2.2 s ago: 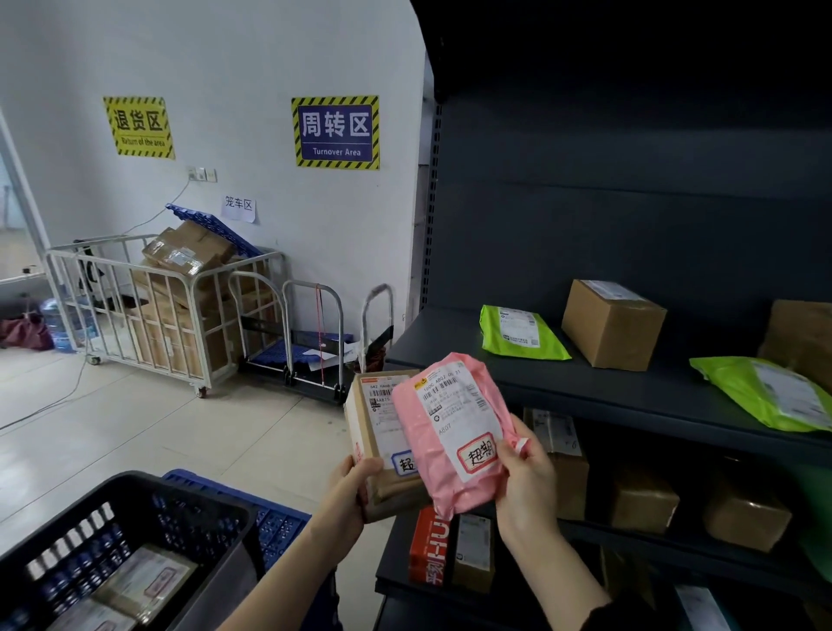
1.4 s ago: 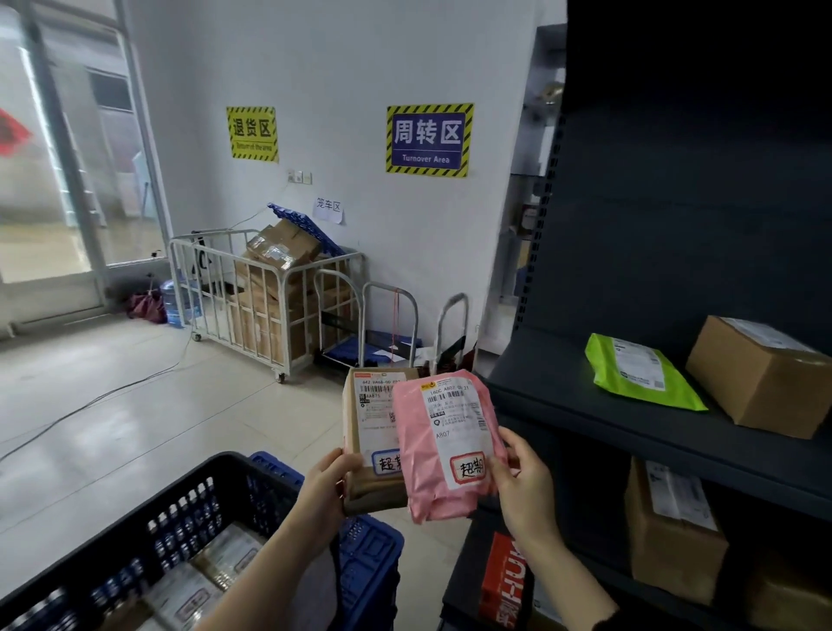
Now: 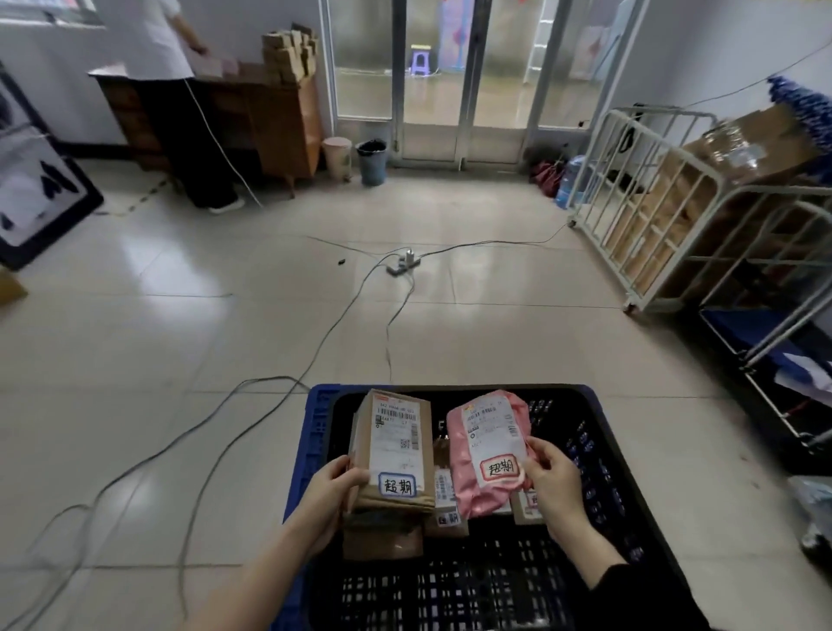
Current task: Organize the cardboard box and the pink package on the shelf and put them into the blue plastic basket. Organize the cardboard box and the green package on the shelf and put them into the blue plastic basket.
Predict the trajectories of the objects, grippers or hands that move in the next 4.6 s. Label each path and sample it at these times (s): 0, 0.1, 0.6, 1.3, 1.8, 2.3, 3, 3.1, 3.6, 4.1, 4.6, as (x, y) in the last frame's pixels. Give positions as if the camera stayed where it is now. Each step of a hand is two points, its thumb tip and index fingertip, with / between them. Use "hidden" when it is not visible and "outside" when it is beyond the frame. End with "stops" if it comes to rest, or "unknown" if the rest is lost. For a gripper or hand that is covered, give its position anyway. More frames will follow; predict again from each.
cardboard box with blue-bordered sticker: (394, 451) (399, 461) (393, 468) (382, 469) (389, 460) (387, 445) (387, 445) hidden hidden hidden hidden
pink mailer with red-bordered sticker: (490, 450) (486, 459) (457, 465) (451, 475) (453, 475) (453, 475) (453, 475) (453, 475) hidden hidden hidden
left hand: (372, 478)/(362, 458) (378, 488)/(364, 469) (382, 487)/(356, 480) (360, 497)/(345, 465) (390, 472)/(364, 435) (434, 476)/(422, 426) outside/(628, 588) outside outside unknown
right hand: (524, 458)/(519, 439) (521, 466)/(516, 450) (486, 469)/(481, 455) (471, 500)/(469, 476) (483, 478)/(493, 445) (517, 492)/(534, 449) outside outside unknown

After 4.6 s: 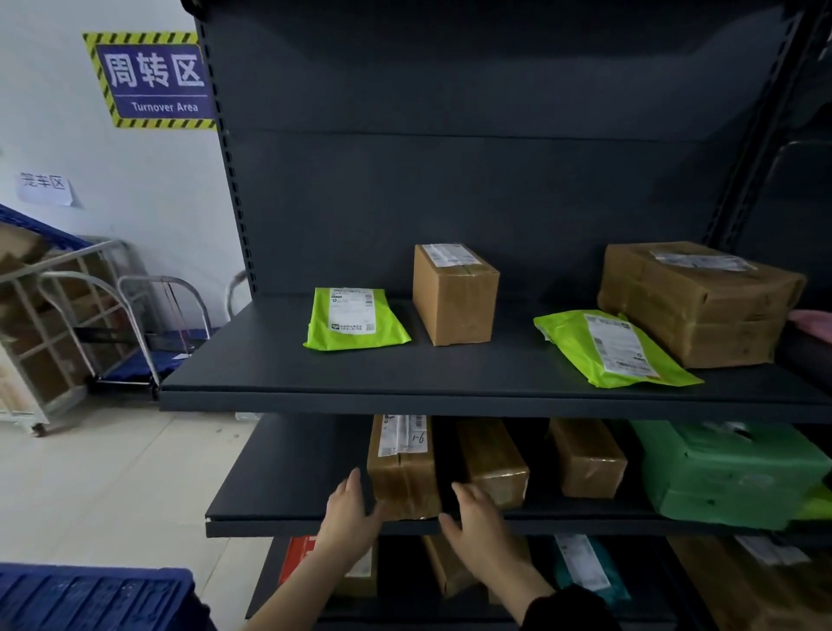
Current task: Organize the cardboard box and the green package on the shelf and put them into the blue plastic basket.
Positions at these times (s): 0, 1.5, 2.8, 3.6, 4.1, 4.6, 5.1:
long taped cardboard box with white label: (403, 464) (403, 481) (388, 470) stops
small cardboard box with white label: (491, 462) (491, 462) (492, 453) (501, 485) (523, 514) (499, 487) (492, 477)
small cardboard box with red sticker and scribbled label: (586, 457) (586, 457) (593, 450) (599, 493) (608, 517) (595, 497) (596, 490)
left hand: (384, 497)/(353, 461) (403, 513)/(374, 491) (534, 466)/(482, 438) (544, 524)/(501, 502) (519, 542)/(513, 533) (495, 501)/(480, 497) (482, 479)/(474, 482)
right hand: (441, 503)/(451, 469) (426, 521)/(430, 495) (575, 479)/(598, 463) (582, 520)/(614, 490) (634, 534)/(624, 532) (618, 504)/(607, 512) (616, 496)/(613, 502)

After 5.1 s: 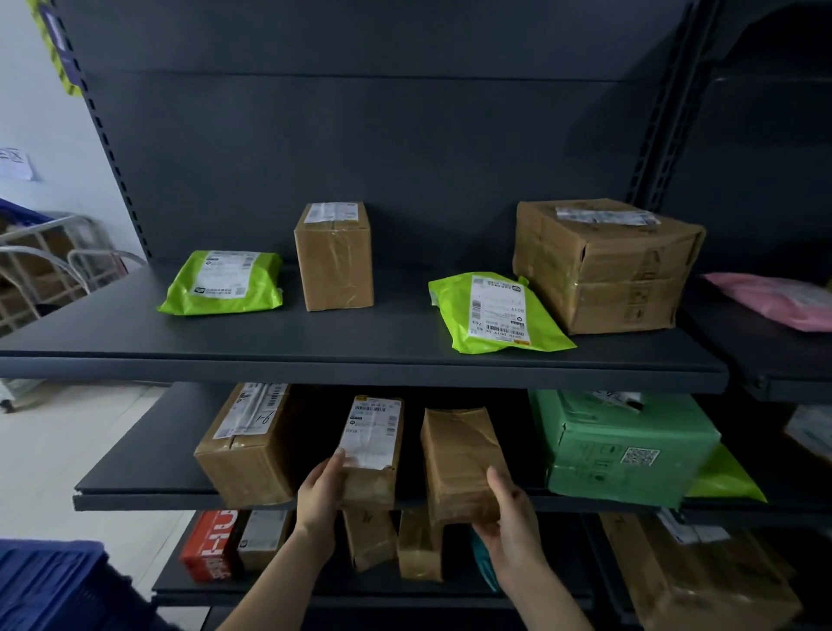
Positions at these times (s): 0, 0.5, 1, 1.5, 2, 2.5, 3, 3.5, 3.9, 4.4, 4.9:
small cardboard box with red sticker and scribbled label: (463, 463) (468, 484) (480, 503) (481, 498) (469, 488) (494, 508) (527, 451) (557, 455) (559, 529) (492, 553) (458, 537)
green cardboard box: (624, 445) (624, 445) (624, 445) (624, 445) (624, 445) (624, 445) (625, 445) (621, 449) (621, 477) (564, 477) (525, 459)
left hand: (346, 452)/(348, 455) (428, 497)/(408, 477) (454, 507)/(464, 497) (477, 516)/(447, 500) (448, 512)/(455, 504) (484, 527)/(468, 507) (506, 459)/(466, 441) (516, 467)/(503, 452) (500, 532)/(504, 513) (441, 552)/(440, 531) (410, 545)/(414, 522)
right hand: (483, 470)/(487, 477) (489, 491)/(503, 488) (467, 539)/(511, 487) (480, 572)/(463, 502) (488, 515)/(496, 494) (532, 543)/(537, 513) (699, 477)/(707, 465) (693, 463)/(700, 440) (706, 497)/(710, 479) (636, 483)/(641, 470) (589, 451)/(597, 437)

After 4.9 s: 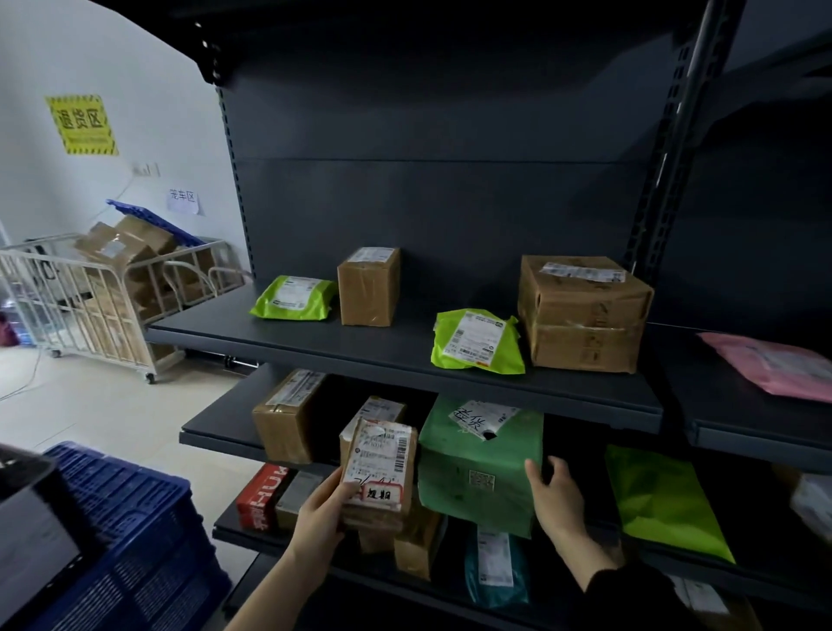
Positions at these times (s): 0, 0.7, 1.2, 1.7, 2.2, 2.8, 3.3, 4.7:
small cardboard box with red sticker and scribbled label: (378, 472) (455, 505) (633, 560) (633, 540) (612, 517) (641, 530) (670, 535) (763, 519)
lime green mailer: (663, 501) (663, 501) (663, 501) (663, 501) (669, 496) (742, 517) (746, 540) (647, 515)
left hand: (362, 487)/(367, 472) (436, 533)/(419, 494) (626, 586)/(593, 549) (629, 557)/(597, 535) (598, 533)/(583, 512) (630, 545)/(614, 523) (658, 546)/(636, 524) (752, 517)/(714, 498)
right hand: (529, 461)/(549, 457) (593, 538)/(613, 514) (780, 602)/(785, 575) (730, 573)/(726, 546) (658, 579)/(661, 548) (750, 567)/(749, 562) (775, 601)/(769, 596) outside

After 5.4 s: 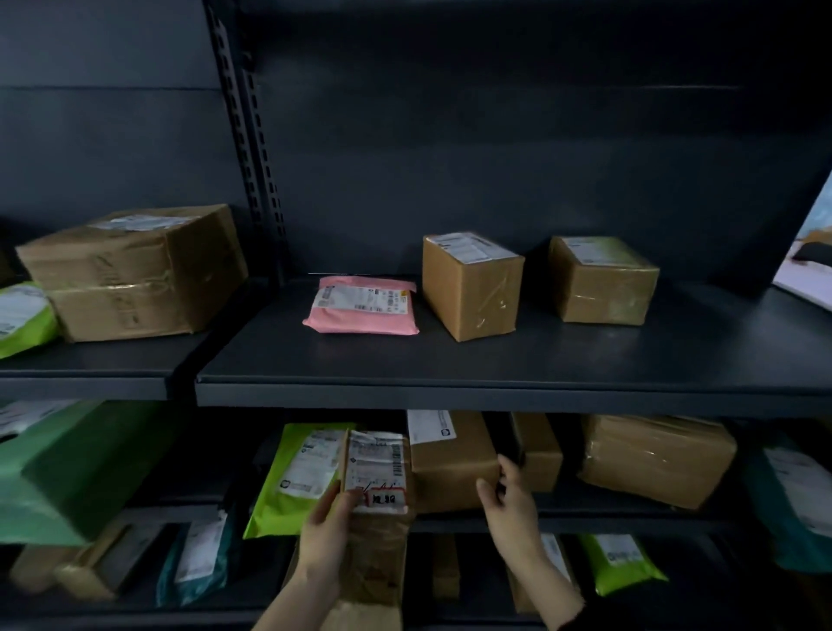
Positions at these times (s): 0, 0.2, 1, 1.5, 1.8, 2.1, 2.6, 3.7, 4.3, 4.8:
small cardboard box with red sticker and scribbled label: (377, 479) (368, 510) (306, 501) (329, 507) (406, 513) (528, 536) (496, 513) (483, 522) (507, 516) (515, 515)
medium cardboard box with label over its edge: (452, 458) (451, 472) (396, 473) (412, 472) stops
slim cardboard box with red-bordered sticker: (537, 449) (537, 449) (537, 449) (537, 449) (537, 449) (537, 449) (537, 449) (561, 477) (581, 494) (598, 496)
left hand: (362, 490)/(361, 483) (344, 515)/(344, 507) (282, 525)/(277, 504) (297, 532)/(289, 497) (380, 537)/(362, 498) (510, 555)/(481, 523) (485, 523)/(453, 511) (475, 534)/(441, 521) (496, 542)/(476, 515) (503, 551)/(481, 514)
right hand: (479, 480)/(496, 455) (479, 488)/(495, 470) (431, 485)/(452, 461) (477, 520)/(503, 483) (526, 528)/(549, 485) (602, 538)/(612, 487) (596, 509)/(594, 464) (564, 522)/(571, 487) (623, 536)/(617, 516) (638, 546)/(638, 519)

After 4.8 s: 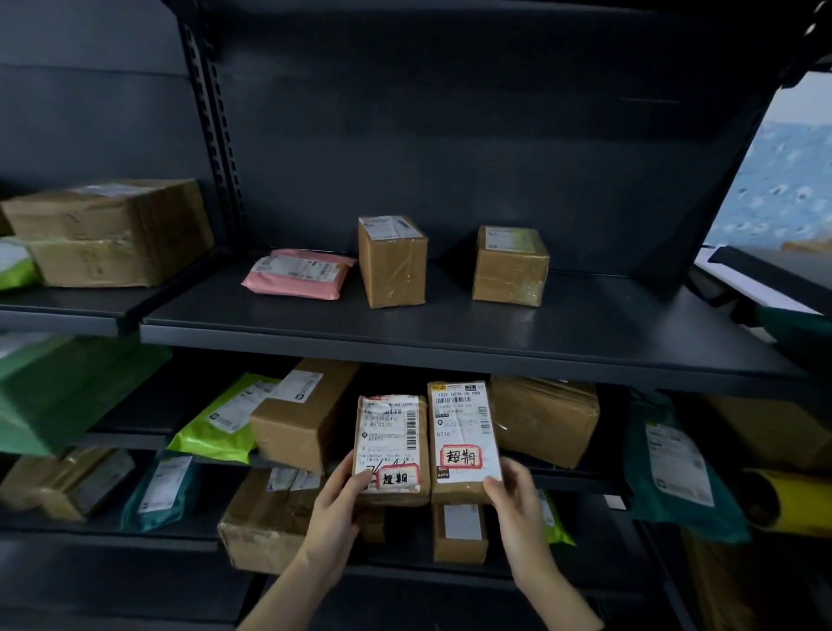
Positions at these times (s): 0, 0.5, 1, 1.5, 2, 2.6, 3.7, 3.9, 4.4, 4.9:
small cardboard box with red sticker and scribbled label: (391, 449) (325, 446) (94, 488) outside outside outside outside outside outside outside
slim cardboard box with red-bordered sticker: (463, 440) (405, 429) (210, 439) outside outside outside outside outside outside outside
left hand: (372, 473)/(367, 448) (299, 477)/(295, 457) (55, 537)/(60, 513) outside outside outside outside outside outside outside
right hand: (481, 477)/(487, 458) (421, 472)/(433, 438) (233, 482)/(248, 441) outside outside outside outside outside outside outside

